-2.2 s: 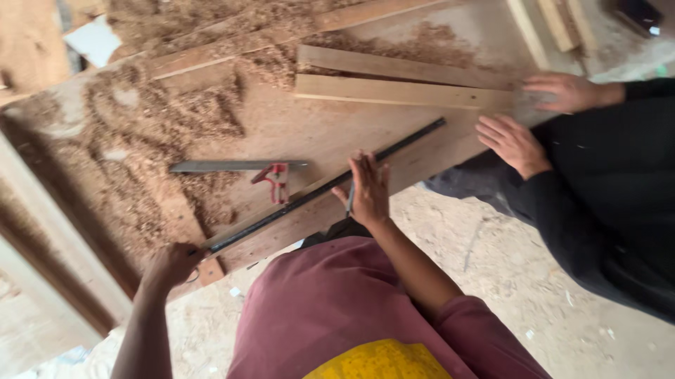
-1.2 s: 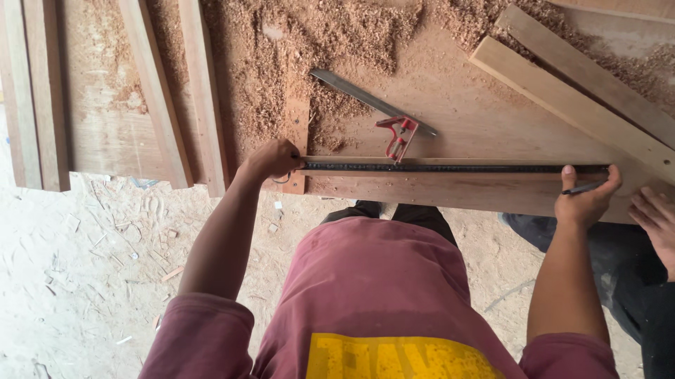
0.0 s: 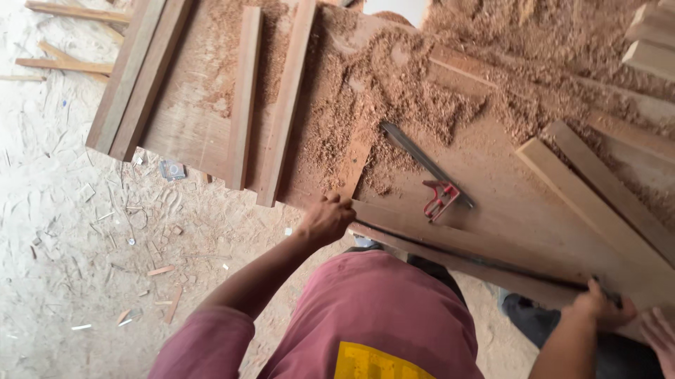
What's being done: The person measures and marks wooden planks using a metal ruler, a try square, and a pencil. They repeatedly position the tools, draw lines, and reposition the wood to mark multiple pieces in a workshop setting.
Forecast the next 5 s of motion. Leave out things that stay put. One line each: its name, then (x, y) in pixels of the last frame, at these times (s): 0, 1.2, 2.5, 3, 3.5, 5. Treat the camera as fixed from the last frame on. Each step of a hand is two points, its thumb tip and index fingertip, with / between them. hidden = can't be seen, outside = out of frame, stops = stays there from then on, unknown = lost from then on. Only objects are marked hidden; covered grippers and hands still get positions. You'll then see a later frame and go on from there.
orange tape measure with black blade: (464, 256) hidden (523, 187) (510, 226) (470, 260) (531, 269)
gray pen with black cap: (609, 294) (495, 147) (559, 257) (544, 244) (523, 288) outside
long wooden plank: (475, 247) (400, 180) (359, 135) stops
pale wooden plank with a knot: (596, 219) (596, 219) (596, 219) (588, 255) (553, 262) (565, 266)
left hand: (348, 218)/(347, 220) (300, 242)/(301, 236) (405, 240)/(402, 241) (379, 265)/(380, 260) (348, 260)/(349, 258) (405, 237)/(405, 236)
right hand: (596, 272)/(635, 287) (491, 132)/(516, 139) (562, 235)/(553, 225) (538, 231)/(568, 206) (514, 259)/(527, 244) outside

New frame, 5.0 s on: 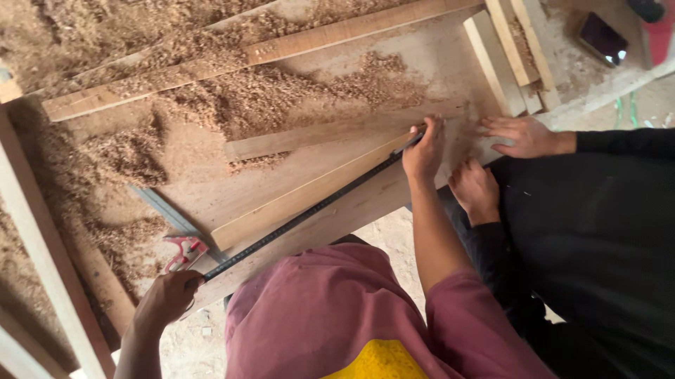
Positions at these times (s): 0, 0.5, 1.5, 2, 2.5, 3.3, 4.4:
orange tape measure with black blade: (304, 215) (294, 217) (286, 206) (274, 213) (264, 217) (270, 194) (128, 264)
gray pen with black cap: (411, 143) (402, 150) (403, 149) (390, 153) (380, 161) (359, 176) (309, 223)
pale wooden plank with a knot: (322, 189) (310, 195) (283, 199) (283, 199) (283, 199) (283, 199) (304, 197)
left hand: (197, 282)/(202, 278) (186, 274)/(193, 251) (189, 255)/(176, 270) (180, 253)/(166, 269) (170, 266)/(189, 251) (183, 299)/(190, 296) (158, 288)/(163, 284)
right hand: (412, 122)/(428, 110) (403, 130)/(410, 123) (401, 132)/(412, 125) (384, 136)/(394, 121) (373, 132)/(378, 114) (343, 152)/(359, 125) (286, 212)/(282, 181)

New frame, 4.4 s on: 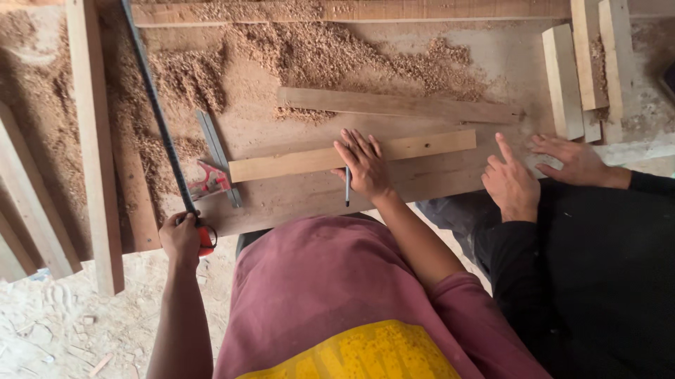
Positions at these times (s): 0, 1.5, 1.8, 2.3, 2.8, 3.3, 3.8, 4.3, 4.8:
orange tape measure with black blade: (177, 174) (150, 148) (142, 167) (142, 197) (128, 192) (113, 187) stops
combination square with red head: (217, 168) (217, 168) (217, 168) (217, 168) (217, 168) (213, 167) (89, 138) outside outside
gray pen with black cap: (348, 185) (324, 184) (323, 182) (323, 180) (318, 182) (312, 183) (284, 172) (229, 191) (129, 209)
pale wooden plank with a knot: (353, 156) (336, 158) (335, 159) (334, 157) (323, 160) (319, 163) (236, 137) (130, 99) outside
left hand: (192, 208)/(196, 207) (184, 245)/(203, 242) (170, 236)/(188, 234) (133, 183)/(143, 172) (135, 156)/(128, 149) (209, 198)/(203, 169) (128, 155)/(83, 134) outside outside
right hand: (329, 169)/(335, 138) (319, 167)/(328, 137) (317, 166)/(328, 136) (317, 162)/(328, 133) (307, 165)/(323, 139) (302, 166)/(316, 141) (259, 166)/(276, 140) (176, 148)/(198, 125) (48, 185)/(90, 65)

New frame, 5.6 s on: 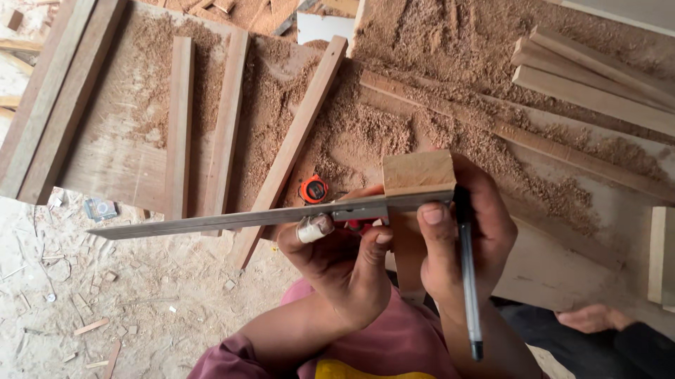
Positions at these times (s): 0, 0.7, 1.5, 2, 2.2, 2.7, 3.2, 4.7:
combination square with red head: (311, 214) (303, 225) (294, 169) (216, 128) (194, 137) (216, 157) (230, 191) (337, 122)
gray pen with black cap: (468, 279) (471, 277) (432, 205) (401, 270) (395, 272) (582, 291) hidden hidden
pale wooden plank with a knot: (413, 226) (418, 228) (400, 225) (321, 187) (306, 186) (395, 180) (568, 191) (414, 173)
left hand: (381, 237)/(321, 223) (388, 239)/(330, 233) (361, 186)/(309, 170) (270, 133)/(213, 126) (237, 123)/(190, 122) (212, 149)/(221, 140) (221, 182)/(219, 181) (370, 139)/(346, 127)
right hand: (431, 208)/(442, 163) (435, 208)/(443, 168) (399, 170)/(413, 133) (384, 263)/(391, 249) (394, 263)/(397, 257) (639, 268)/(616, 200) outside (416, 126)/(407, 120)

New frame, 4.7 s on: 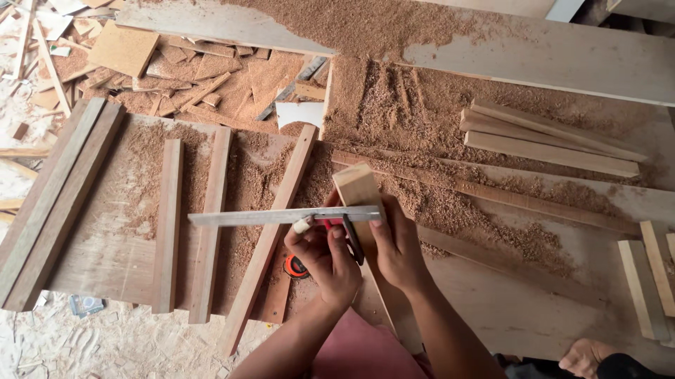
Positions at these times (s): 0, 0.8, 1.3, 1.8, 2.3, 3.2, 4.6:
orange tape measure with black blade: (296, 265) (296, 265) (296, 265) (296, 265) (296, 265) (306, 261) (443, 278)
combination square with red head: (306, 217) (284, 222) (281, 223) (218, 226) (237, 232) (287, 213) (287, 213)
pale wooden plank with a knot: (380, 253) (379, 261) (378, 261) (340, 222) (411, 278) (427, 282) (424, 283)
left hand: (335, 229)/(313, 221) (328, 230)/(299, 228) (328, 230)/(298, 228) (238, 231)/(224, 229) (264, 234)/(248, 226) (313, 274)/(291, 247) (379, 280)/(369, 274)
right hand: (374, 213)/(368, 206) (357, 235)/(364, 216) (354, 232)/(361, 217) (324, 246)/(352, 202) (336, 285)/(318, 264) (358, 274)/(354, 253) (513, 279)/(509, 279)

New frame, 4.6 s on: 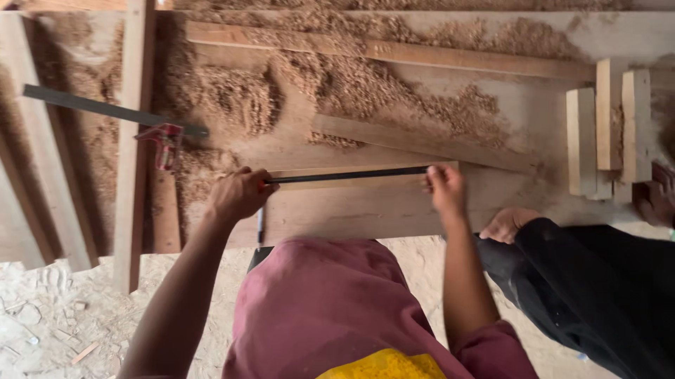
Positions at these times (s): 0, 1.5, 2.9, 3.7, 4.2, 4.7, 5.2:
orange tape measure with black blade: (343, 176) (311, 182) (240, 169) (221, 122) (277, 151) (320, 194) (323, 186)
pale wooden plank with a knot: (353, 178) (353, 178) (324, 176) stops
left hand: (276, 188)/(267, 182) (217, 185)/(211, 187) (187, 199)/(184, 204) (202, 178)/(200, 182) (192, 192)/(190, 194) (203, 199)/(200, 199) (208, 195)/(203, 194)
right hand: (429, 161)/(426, 162) (458, 165)/(435, 176) (415, 189)/(360, 202) (331, 162)/(389, 190) (370, 164)/(415, 191) (428, 163)/(421, 170) (434, 168)/(447, 158)

